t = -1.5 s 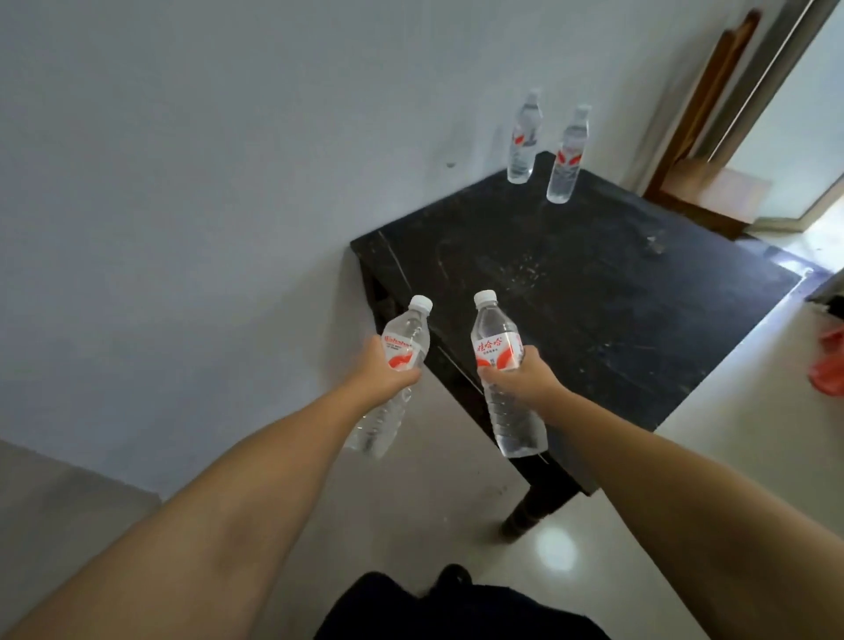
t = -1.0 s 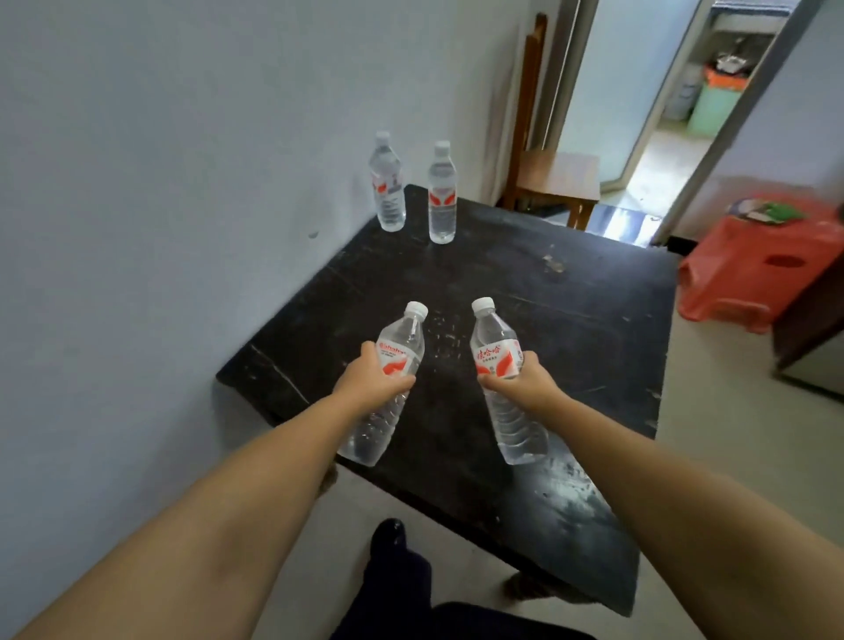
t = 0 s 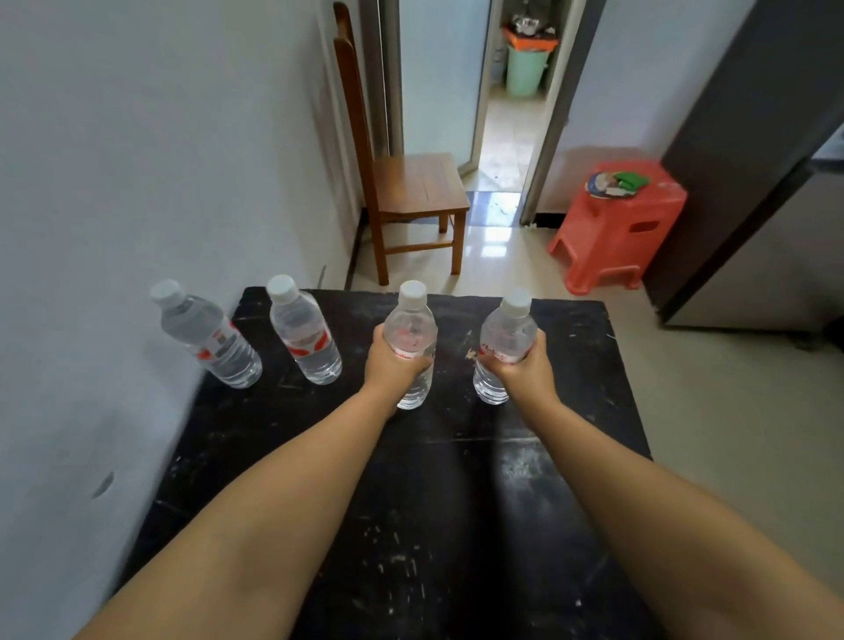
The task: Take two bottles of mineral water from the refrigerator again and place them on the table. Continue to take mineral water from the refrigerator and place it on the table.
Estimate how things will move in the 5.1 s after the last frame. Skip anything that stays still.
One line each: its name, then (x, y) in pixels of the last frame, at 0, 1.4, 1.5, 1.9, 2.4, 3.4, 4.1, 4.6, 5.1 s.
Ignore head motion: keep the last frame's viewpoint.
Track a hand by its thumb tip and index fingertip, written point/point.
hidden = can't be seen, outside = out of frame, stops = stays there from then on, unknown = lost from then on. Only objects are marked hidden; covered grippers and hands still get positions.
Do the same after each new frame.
left hand: (436, 355)/(408, 322) (332, 543)/(325, 521) (314, 567)/(304, 541) outside outside unknown
right hand: (476, 354)/(513, 327) (426, 524)/(421, 495) (412, 542)/(405, 519) outside outside unknown

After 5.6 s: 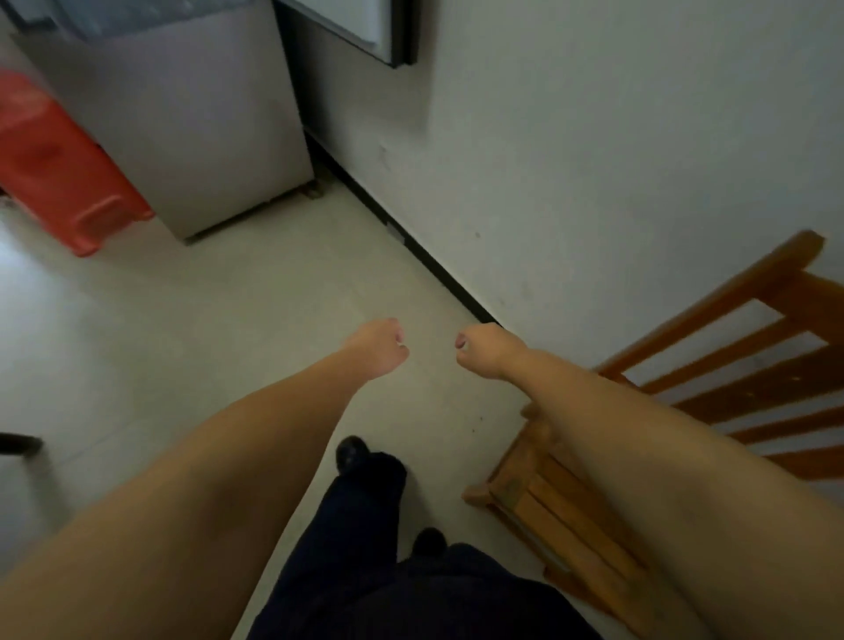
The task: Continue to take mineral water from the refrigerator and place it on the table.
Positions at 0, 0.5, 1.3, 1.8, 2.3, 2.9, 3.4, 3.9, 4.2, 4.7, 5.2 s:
clear water bottle with red-white label: hidden outside outside outside outside outside outside outside (275, 26) (341, 95) (424, 183)
clear water bottle with red-white label: hidden outside outside outside outside outside outside outside (319, 50) (362, 151) (409, 268)
left hand: (399, 345)/(399, 338) (263, 178)/(262, 178) outside outside outside outside outside outside (275, 31)/(275, 9) (333, 103)/(356, 79) (415, 191)/(448, 170)
right hand: (464, 351)/(465, 350) (332, 176)/(338, 183) outside outside outside outside outside outside (298, 34)/(331, 35) (350, 117)/(389, 136) (408, 226)/(444, 261)

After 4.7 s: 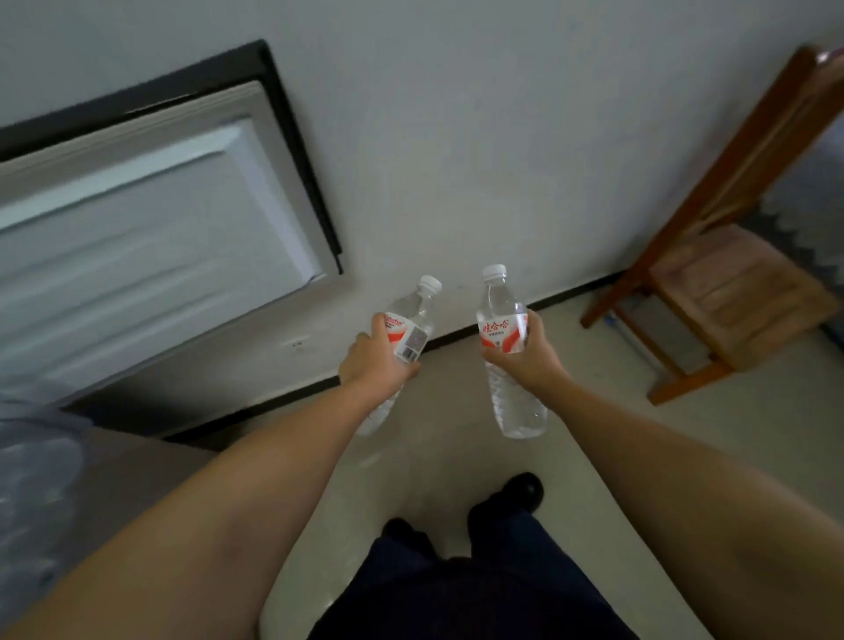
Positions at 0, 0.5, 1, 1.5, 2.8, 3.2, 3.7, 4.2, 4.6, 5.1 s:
clear water bottle with red-white label: (400, 351) (584, 301) (749, 290) outside outside outside hidden hidden hidden hidden
clear water bottle with red-white label: (509, 352) (710, 350) outside outside outside outside hidden hidden hidden hidden
left hand: (420, 365)/(384, 321) (611, 311)/(585, 268) (772, 303)/(771, 259) outside outside outside unknown
right hand: (480, 348)/(514, 311) (687, 332)/(732, 311) (843, 351)/outside outside outside outside unknown

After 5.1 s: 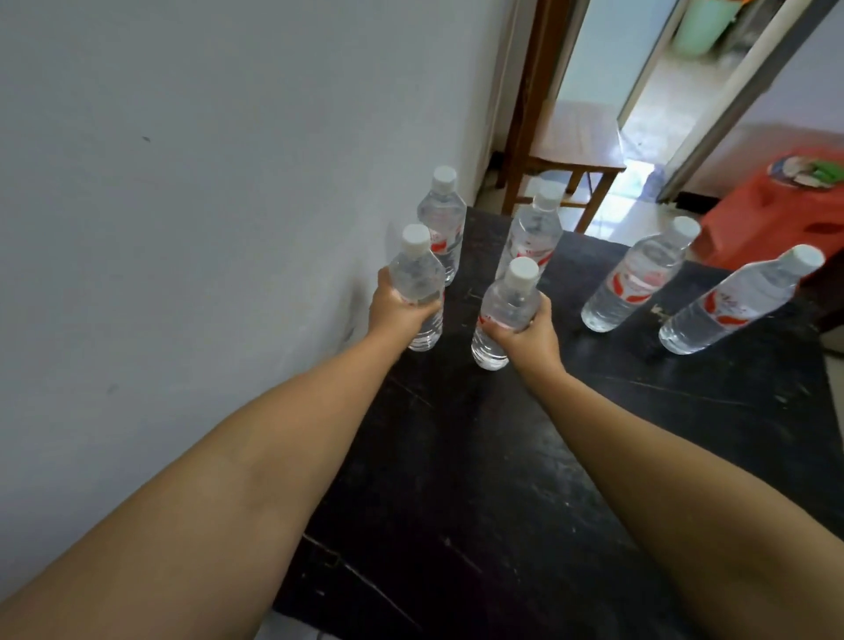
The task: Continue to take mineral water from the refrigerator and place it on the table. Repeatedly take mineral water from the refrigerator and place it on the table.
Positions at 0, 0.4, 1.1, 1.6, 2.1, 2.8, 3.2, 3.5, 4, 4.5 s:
left hand: (444, 299)/(405, 270) (442, 310)/(405, 280) (452, 379)/(433, 375) (458, 532)/(445, 542) outside outside unknown
right hand: (481, 323)/(519, 291) (483, 329)/(525, 294) (522, 377)/(528, 361) (519, 522)/(511, 507) outside outside unknown

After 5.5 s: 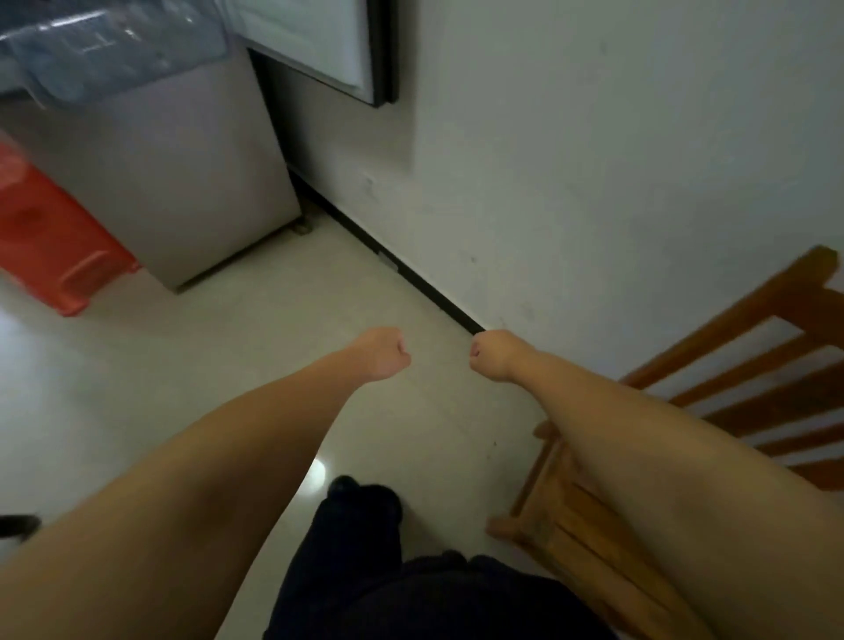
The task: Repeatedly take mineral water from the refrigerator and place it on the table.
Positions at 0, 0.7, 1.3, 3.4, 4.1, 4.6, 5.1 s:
clear water bottle with red-white label: hidden outside outside outside outside outside (200, 54)
clear water bottle with red-white label: hidden outside outside outside outside outside (260, 79)
left hand: (404, 355)/(400, 357) (229, 196)/(229, 205) (162, 46)/(161, 55) outside outside outside (216, 73)/(213, 61)
right hand: (479, 358)/(487, 368) (276, 198)/(288, 210) (193, 39)/(201, 53) outside outside outside (243, 69)/(275, 71)

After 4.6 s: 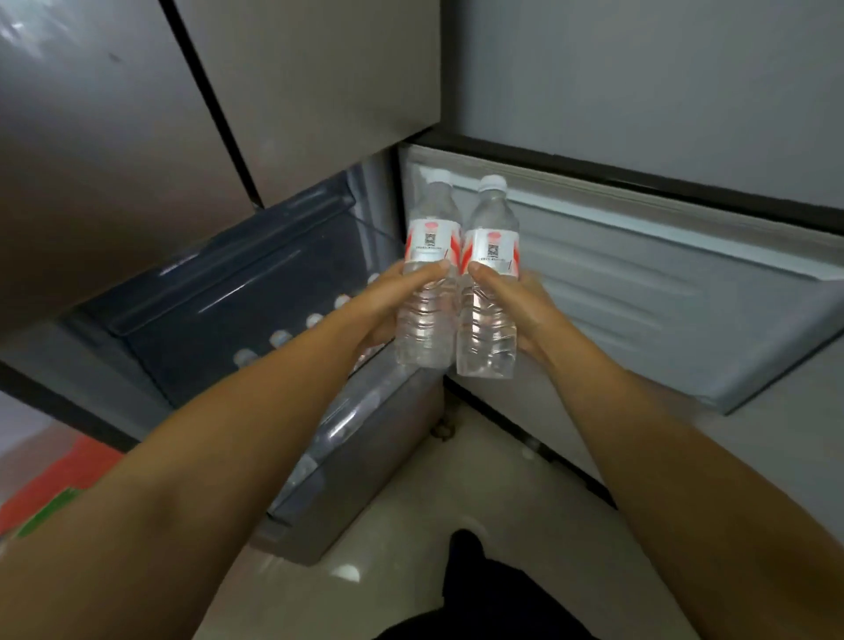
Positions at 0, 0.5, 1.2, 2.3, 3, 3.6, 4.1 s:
clear water bottle with red-white label: (430, 272) (517, 420) outside outside hidden hidden hidden
clear water bottle with red-white label: (489, 277) (619, 451) outside hidden hidden hidden hidden
left hand: (452, 271)/(455, 270) (534, 438)/(506, 400) outside unknown
right hand: (464, 273)/(471, 265) (593, 440)/(635, 429) outside unknown

